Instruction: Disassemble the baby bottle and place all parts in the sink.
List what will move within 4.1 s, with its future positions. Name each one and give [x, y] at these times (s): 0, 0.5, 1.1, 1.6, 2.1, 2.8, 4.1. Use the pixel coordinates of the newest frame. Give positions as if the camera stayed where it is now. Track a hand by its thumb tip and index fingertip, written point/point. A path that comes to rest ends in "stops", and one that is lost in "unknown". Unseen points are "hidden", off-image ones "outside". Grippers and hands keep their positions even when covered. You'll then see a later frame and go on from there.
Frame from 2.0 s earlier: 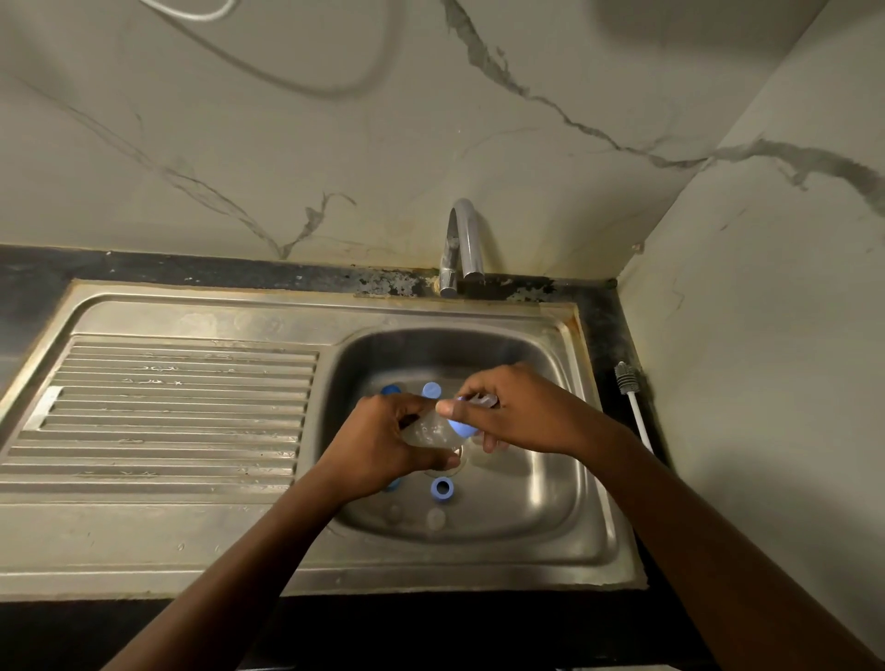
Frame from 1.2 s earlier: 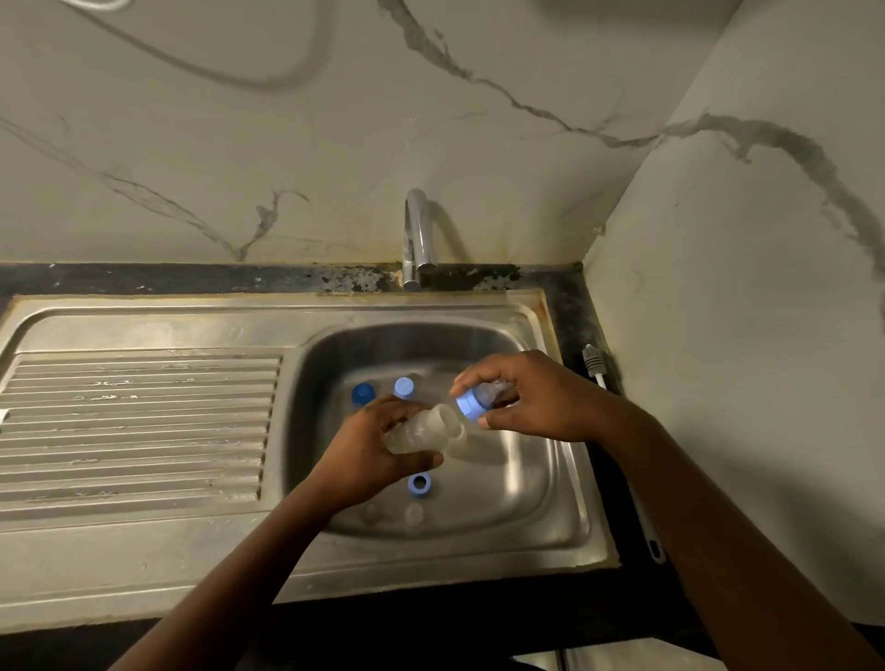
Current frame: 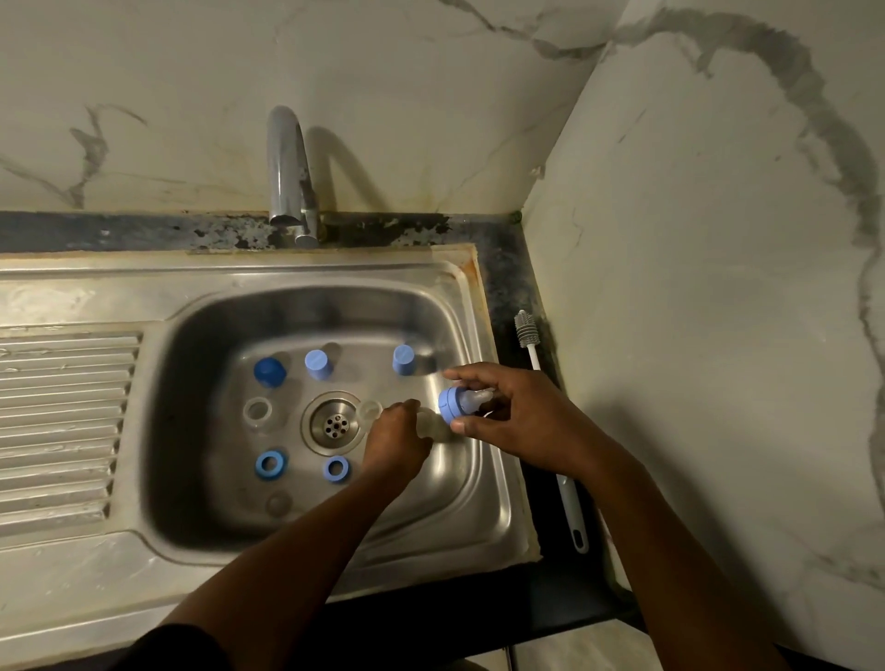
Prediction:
light blue bottle collar ring: [451, 404] [447, 408] [419, 406] [409, 416] [423, 418] [412, 426] [375, 464]
clear bottle nipple: [476, 398] [472, 403] [448, 406] hidden hidden [396, 424] [301, 468]
left hand: [430, 433]/[428, 424] [429, 433]/[424, 394] [391, 410]/[414, 399] [389, 412]/[410, 396] [411, 428]/[413, 425] [396, 426]/[397, 419] [296, 473]/[290, 464]
right hand: [453, 423]/[446, 367] [452, 427]/[464, 389] [424, 420]/[444, 400] [416, 426]/[405, 402] [431, 423]/[434, 413] [417, 427]/[410, 411] [386, 464]/[382, 458]

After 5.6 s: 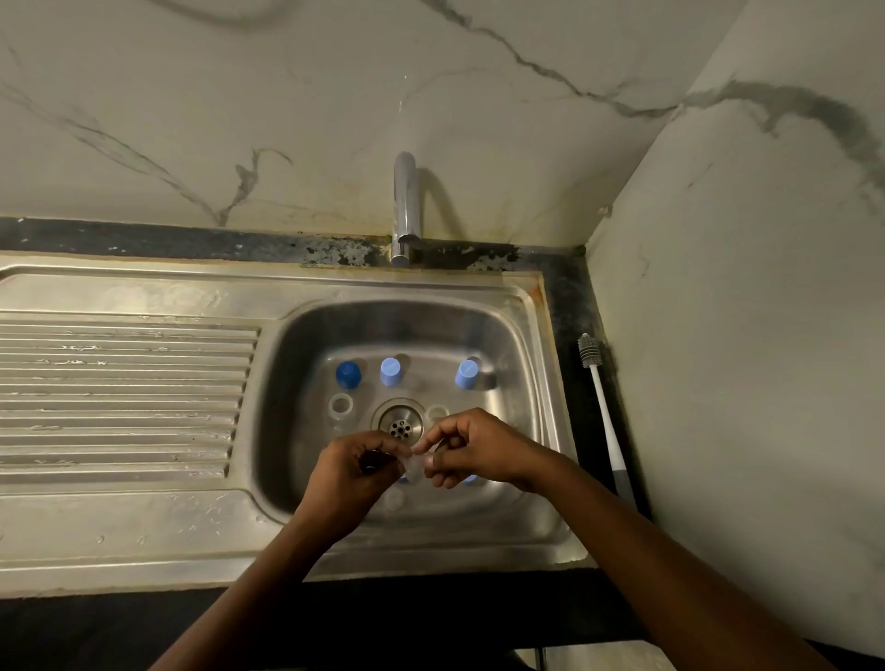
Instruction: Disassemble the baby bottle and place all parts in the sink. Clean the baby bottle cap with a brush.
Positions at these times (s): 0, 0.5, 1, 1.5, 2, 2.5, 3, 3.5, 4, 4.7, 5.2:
clear bottle nipple: [413, 463] [446, 500] stops
dark blue bottle cap: [348, 374] [348, 374] [348, 374] [348, 374] [348, 371] [354, 350] [416, 408] [520, 468] [447, 423] [236, 316] [213, 303]
white and grey bottle brush: [611, 436] [611, 436] [611, 436] [611, 436] [611, 436] [611, 436] [611, 436] [623, 452] [556, 434] [363, 402] [316, 377]
left hand: [400, 468]/[410, 457] [370, 467]/[377, 455] [355, 468]/[358, 456] [339, 386]/[332, 360] [350, 375]/[343, 352] [358, 359]/[359, 346] [417, 403]/[426, 378] [521, 460]/[518, 435] [437, 411]/[440, 405] [210, 299]/[239, 302] [174, 283]/[210, 283]
right hand: [429, 460]/[421, 452] [454, 491]/[454, 485] [453, 490]/[447, 478] [406, 432]/[408, 433] [387, 408]/[388, 408] [396, 399]/[396, 400] [483, 421]/[486, 411] [605, 485]/[624, 455] [566, 468]/[561, 438] [406, 428]/[391, 390] [356, 402]/[346, 366]

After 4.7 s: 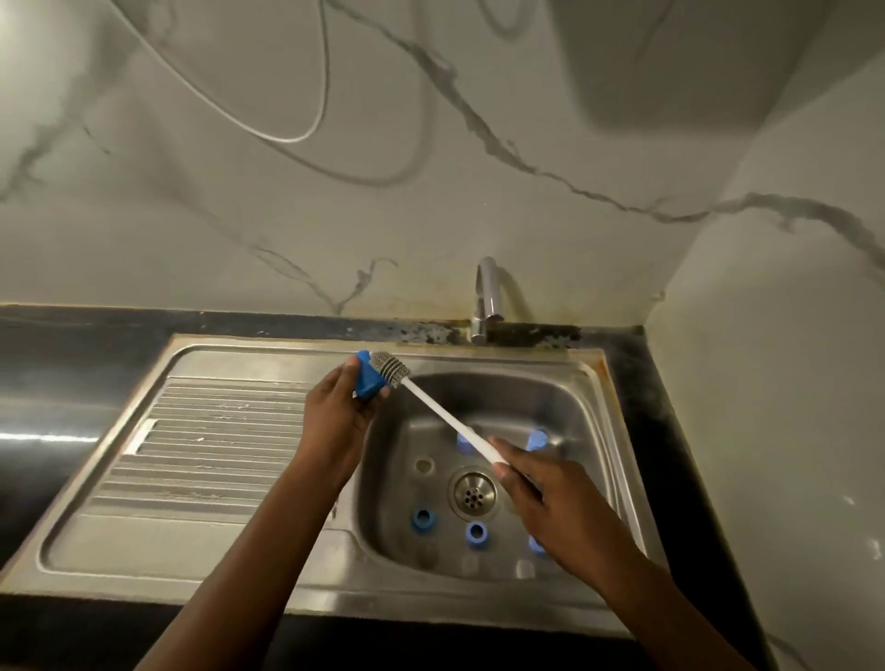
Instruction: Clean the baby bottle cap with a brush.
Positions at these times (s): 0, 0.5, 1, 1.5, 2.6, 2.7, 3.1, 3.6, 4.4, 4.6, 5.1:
dark blue bottle cap: [369, 375] [356, 364] [351, 367] [364, 369] [346, 349] [353, 349] [343, 349] [354, 354] [344, 351] [328, 342] [337, 342]
white and grey bottle brush: [470, 436] [443, 413] [435, 408] [448, 404] [440, 406] [444, 400] [439, 405] [440, 398] [436, 402] [433, 415] [434, 413]
left hand: [354, 361]/[369, 365] [333, 349]/[352, 351] [327, 358]/[346, 355] [343, 358]/[363, 360] [333, 341]/[351, 345] [339, 343]/[356, 347] [332, 343]/[344, 348] [338, 348]/[359, 352] [338, 341]/[351, 346] [321, 335]/[339, 339] [324, 340]/[343, 344]
right hand: [500, 464]/[485, 434] [464, 437]/[452, 412] [453, 431]/[444, 413] [461, 425]/[453, 400] [458, 428]/[445, 415] [456, 419]/[448, 398] [459, 431]/[452, 404] [453, 420]/[449, 393] [449, 424]/[444, 400] [455, 442]/[439, 433] [457, 441]/[441, 430]

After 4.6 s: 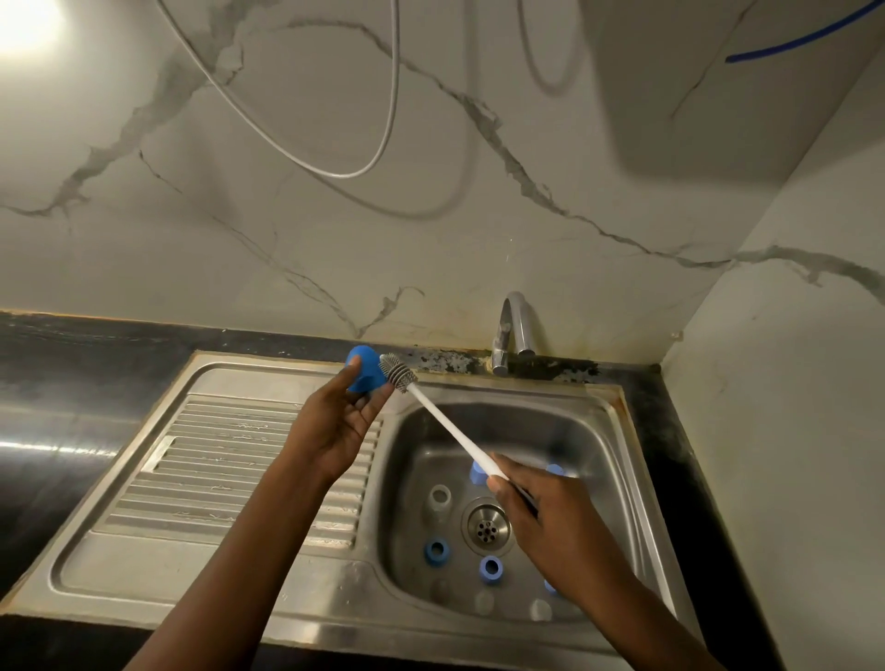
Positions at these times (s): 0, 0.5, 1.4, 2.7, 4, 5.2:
white and grey bottle brush: [470, 448] [470, 446] [481, 432] [472, 439] [479, 423] [468, 452]
left hand: [360, 363]/[374, 366] [363, 368]/[376, 372] [366, 369]/[377, 372] [376, 360]/[386, 361] [366, 352]/[379, 362] [368, 346]/[379, 350]
right hand: [495, 477]/[477, 466] [496, 476]/[477, 464] [503, 454]/[496, 427] [491, 453]/[474, 451] [496, 440]/[484, 413] [484, 465]/[464, 444]

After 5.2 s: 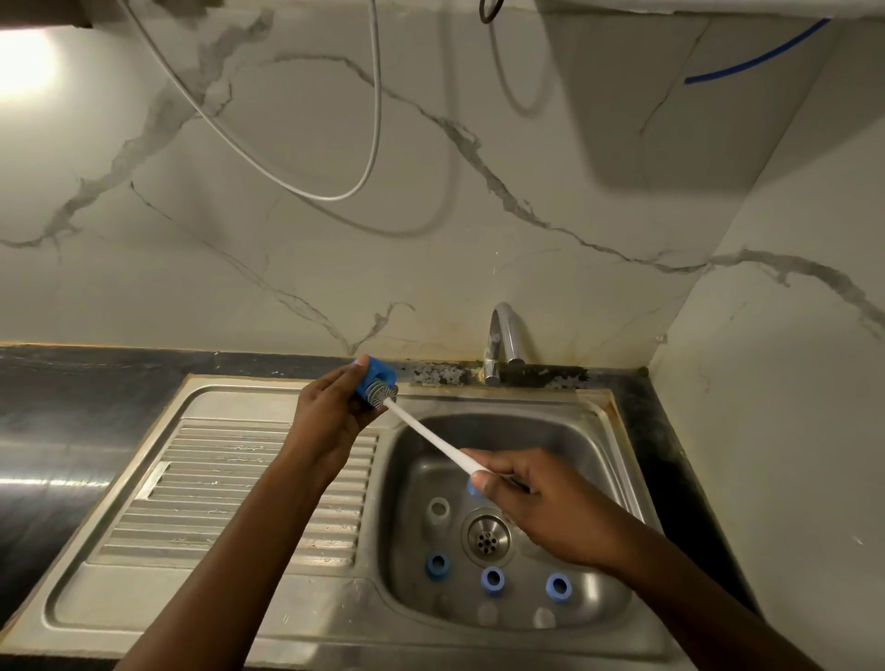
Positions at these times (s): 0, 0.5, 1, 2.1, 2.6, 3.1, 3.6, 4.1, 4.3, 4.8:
dark blue bottle cap: [375, 379] [371, 377] [368, 369] [381, 376] [400, 369] [407, 368] [420, 414] [438, 453] [439, 461] [436, 477]
white and grey bottle brush: [463, 461] [491, 437] [470, 432] [495, 421] [482, 428] [484, 431] [505, 444] [511, 472] [514, 472] [519, 475]
left hand: [362, 362]/[372, 366] [359, 364]/[369, 364] [354, 359]/[369, 358] [369, 369]/[386, 361] [386, 363]/[397, 362] [393, 365]/[409, 368] [415, 413]/[417, 403] [444, 464]/[434, 442] [441, 473]/[433, 453] [440, 489]/[427, 472]
right hand: [479, 473]/[459, 453] [514, 455]/[493, 423] [495, 459]/[478, 427] [513, 438]/[498, 430] [494, 456]/[486, 422] [498, 459]/[490, 428] [520, 468]/[505, 442] [525, 497]/[519, 473] [526, 498]/[521, 477] [531, 498]/[527, 475]

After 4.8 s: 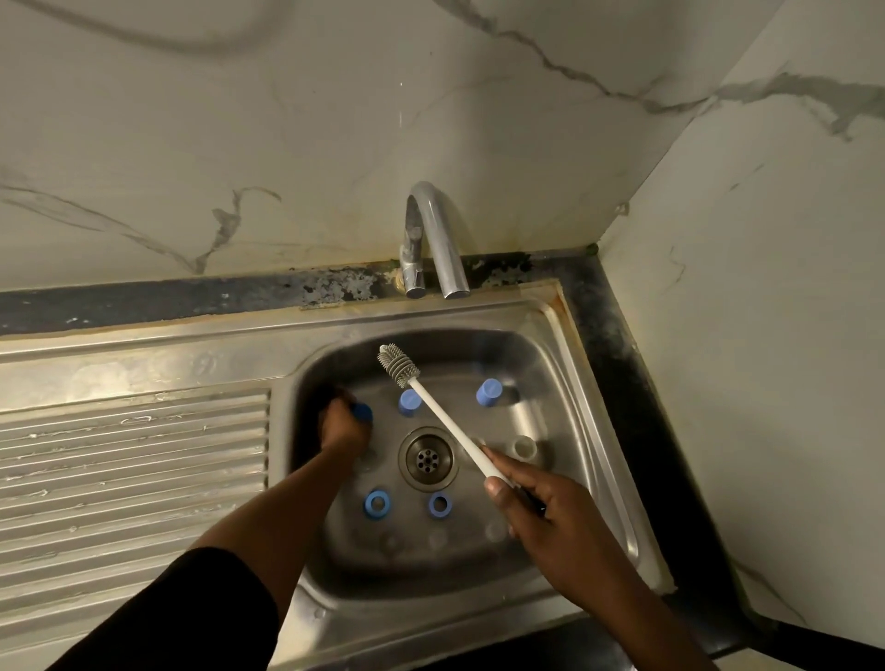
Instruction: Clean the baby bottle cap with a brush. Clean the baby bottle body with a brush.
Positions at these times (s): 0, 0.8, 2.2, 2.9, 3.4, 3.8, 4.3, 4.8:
white and grey bottle brush: [472, 448] [471, 455] [416, 505] [387, 477] [397, 493] [384, 466] [384, 447] [400, 499]
small clear baby bottle body: [369, 458] [368, 457] [258, 403] [230, 387] [161, 374] [168, 368] [204, 374] [132, 378]
left hand: [367, 426]/[348, 406] [373, 476]/[364, 435] [219, 366]/[262, 354] [183, 351]/[235, 337] [104, 340]/[178, 320] [107, 330]/[183, 312] [158, 340]/[236, 311] [106, 327]/[169, 300]
right hand: [492, 483]/[482, 444] [484, 482]/[472, 440] [459, 550]/[434, 496] [427, 529]/[407, 462] [445, 549]/[419, 475] [425, 515]/[400, 444] [423, 511]/[400, 428] [444, 546]/[418, 479]

